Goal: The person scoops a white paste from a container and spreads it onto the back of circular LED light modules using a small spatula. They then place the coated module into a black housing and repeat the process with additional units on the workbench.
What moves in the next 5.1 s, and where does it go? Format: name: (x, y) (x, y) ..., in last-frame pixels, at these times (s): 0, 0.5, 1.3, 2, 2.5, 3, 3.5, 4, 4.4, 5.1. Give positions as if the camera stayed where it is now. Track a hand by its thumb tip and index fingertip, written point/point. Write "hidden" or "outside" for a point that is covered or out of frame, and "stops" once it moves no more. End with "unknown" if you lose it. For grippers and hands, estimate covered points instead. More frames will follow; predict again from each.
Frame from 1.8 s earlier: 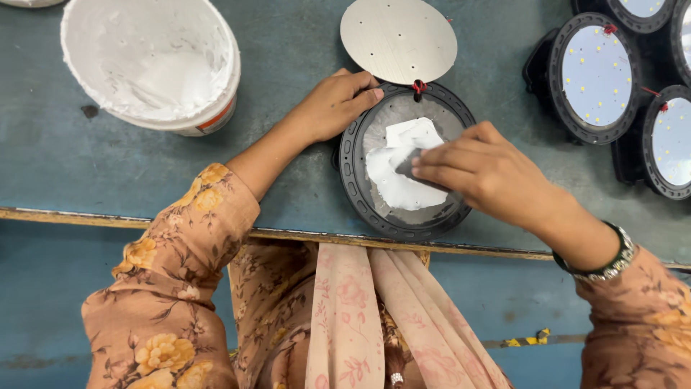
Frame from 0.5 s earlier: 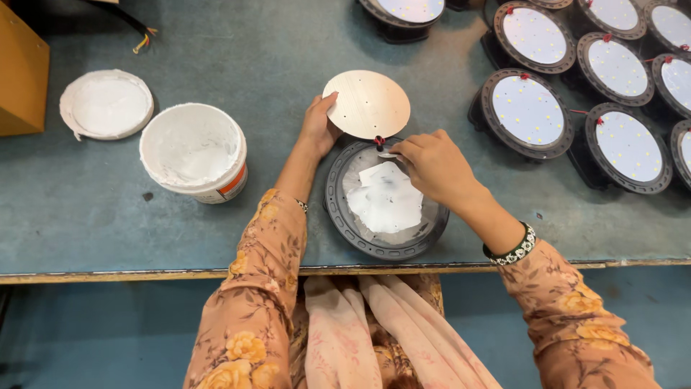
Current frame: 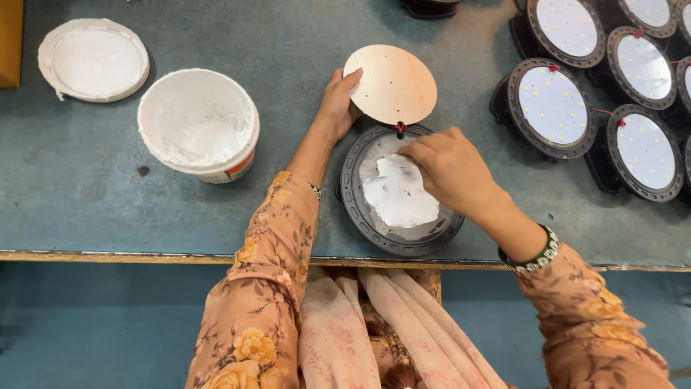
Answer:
round metal LED module plate: (391, 84) (390, 84) (390, 86) (390, 89) (375, 97) (379, 85) (384, 90) (345, 91) (361, 88) (383, 86)
small flat metal spatula: (402, 158) (385, 149) (386, 202) (446, 155) (423, 199) (442, 175) (442, 185) (432, 204) (457, 204) (433, 217)
left hand: (357, 69)/(358, 68) (357, 69)/(359, 69) (359, 71)/(360, 70) (358, 75)/(360, 73) (350, 89)/(364, 80) (347, 74)/(352, 67) (352, 78)/(360, 73) (317, 88)/(326, 75) (331, 82)/(344, 76) (351, 73)/(355, 70)
right hand: (417, 164)/(402, 156) (412, 158)/(391, 149) (424, 199)/(397, 193) (458, 176)/(444, 161) (431, 214)/(430, 206) (463, 188)/(445, 175) (464, 208)/(447, 189) (428, 245)/(430, 214) (459, 234)/(456, 210) (459, 231)/(440, 211)

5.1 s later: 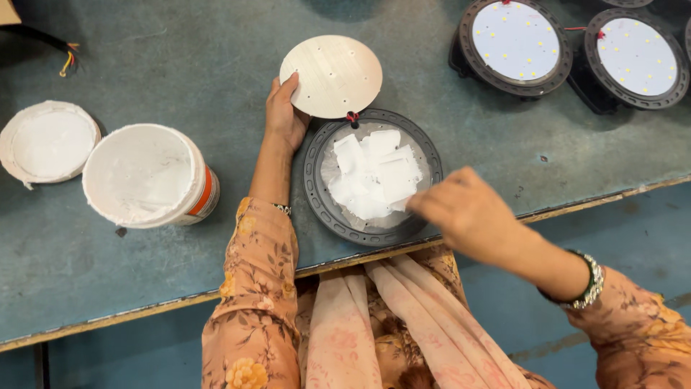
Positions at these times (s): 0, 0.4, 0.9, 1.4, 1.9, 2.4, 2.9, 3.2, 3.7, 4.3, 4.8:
round metal LED module plate: (330, 77) (325, 86) (305, 89) (297, 66) (310, 65) (303, 65) (300, 68) (295, 66) (295, 65) (291, 72) (314, 66)
small flat metal spatula: (404, 203) (405, 182) (407, 155) (396, 114) (324, 76) (320, 98) (331, 122) (346, 53) (307, 40) (366, 41) (114, 147)
left hand: (293, 76)/(297, 70) (292, 88)/(307, 78) (265, 85)/(293, 51) (243, 54)/(277, 39) (249, 36)/outside (236, 41)/(262, 7) (227, 45)/(254, 14) (226, 42)/(259, 7) (228, 42)/(260, 8) (225, 48)/(257, 15) (244, 52)/(284, 26)
right hand: (436, 209)/(407, 195) (405, 205)/(397, 198) (409, 164)/(403, 146) (412, 119)/(404, 105) (358, 84)/(334, 72) (353, 109)/(327, 101) (367, 129)/(343, 123) (368, 70)/(349, 49) (345, 67)/(312, 51) (396, 44)/(380, 34) (149, 129)/(111, 136)

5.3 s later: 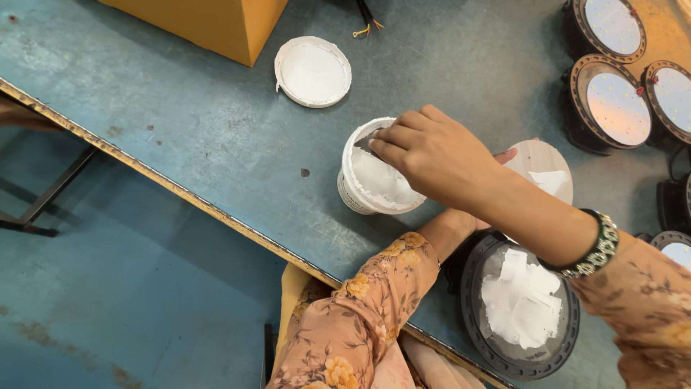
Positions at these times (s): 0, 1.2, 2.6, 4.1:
round metal LED module plate: (533, 184) (531, 194) (525, 195) (532, 193)
small flat metal spatula: (368, 140) (399, 159) (580, 189) (554, 168)
left hand: (505, 150)/(533, 157) (498, 154)/(530, 167) (502, 151)/(535, 150) (523, 157)/(549, 151)
right hand: (403, 160)/(374, 141) (432, 159)/(412, 157) (592, 201)/(592, 186) (561, 179)/(565, 171)

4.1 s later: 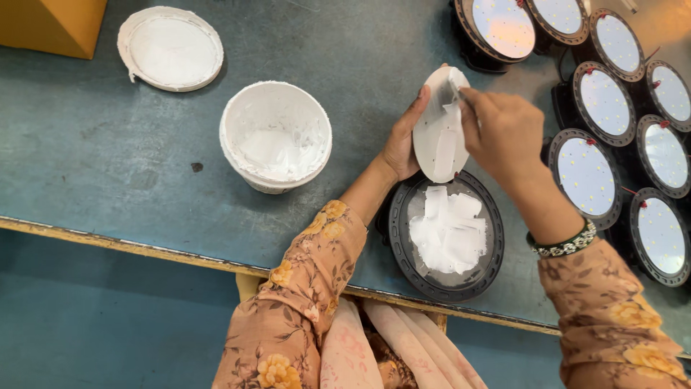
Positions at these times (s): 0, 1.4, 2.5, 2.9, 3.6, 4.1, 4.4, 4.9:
round metal LED module plate: (442, 124) (438, 125) (455, 120) (456, 121) (454, 121) (453, 121) (452, 122) (448, 121)
small flat metal spatula: (453, 93) (436, 128) (487, 67) (496, 77) (496, 58) (511, 82) (486, 77) (474, 122)
left hand: (422, 90)/(449, 75) (393, 90)/(427, 69) (420, 80)/(470, 79) (420, 79)/(465, 65) (420, 85)/(468, 95) (418, 84)/(468, 93) stops
right hand: (462, 103)/(464, 93) (445, 153)/(439, 134) (504, 93)/(499, 73) (512, 95)/(509, 80) (525, 65)/(513, 63) (533, 91)/(523, 81) (503, 93)/(497, 80) (486, 129)/(483, 117)

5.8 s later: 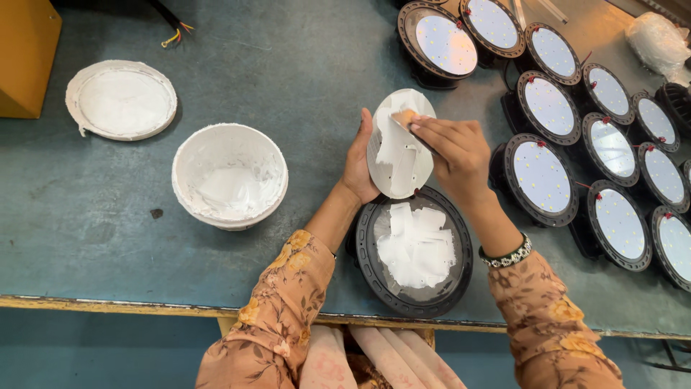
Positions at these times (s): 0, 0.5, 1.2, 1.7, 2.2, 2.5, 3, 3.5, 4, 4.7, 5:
small flat metal spatula: (405, 119) (421, 107) (418, 133) (396, 138) (402, 164) (388, 167) (395, 155) (411, 192) (414, 204) (242, 196) (255, 179)
left hand: (361, 111)/(412, 112) (363, 109)/(416, 111) (358, 108)/(408, 99) (360, 105)/(406, 100) (367, 108)/(408, 107) (367, 108)/(408, 111) (371, 108)/(405, 104) (367, 109)/(400, 104) (364, 112)/(401, 110) (358, 113)/(387, 109) (356, 115)/(383, 111)
right hand: (430, 134)/(418, 123) (440, 116)/(434, 105) (432, 147)/(429, 132) (417, 150)/(409, 140) (419, 185)/(414, 170) (403, 192)/(391, 178) (416, 164)/(411, 152) (423, 205)/(414, 192) (435, 224)/(427, 210) (264, 184)/(243, 189) (282, 188)/(257, 204)

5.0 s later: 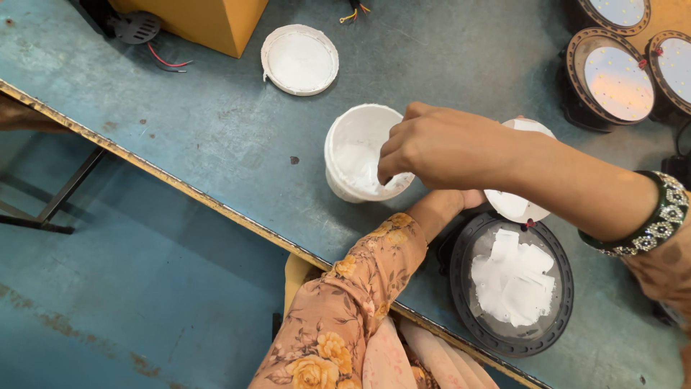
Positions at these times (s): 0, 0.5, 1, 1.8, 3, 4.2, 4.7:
small flat metal spatula: (392, 160) (417, 143) (500, 124) (571, 187) (554, 176) (574, 176) (587, 178)
left hand: (486, 133)/(515, 138) (481, 125)/(517, 138) (483, 136)/(490, 150) (496, 133)/(526, 139) (502, 131)/(533, 140) stops
right hand: (415, 174)/(388, 180) (446, 146)/(435, 135) (524, 131)/(521, 122) (590, 210)/(582, 194) (568, 196)/(563, 179) (595, 193)/(584, 180) (601, 192)/(595, 180)

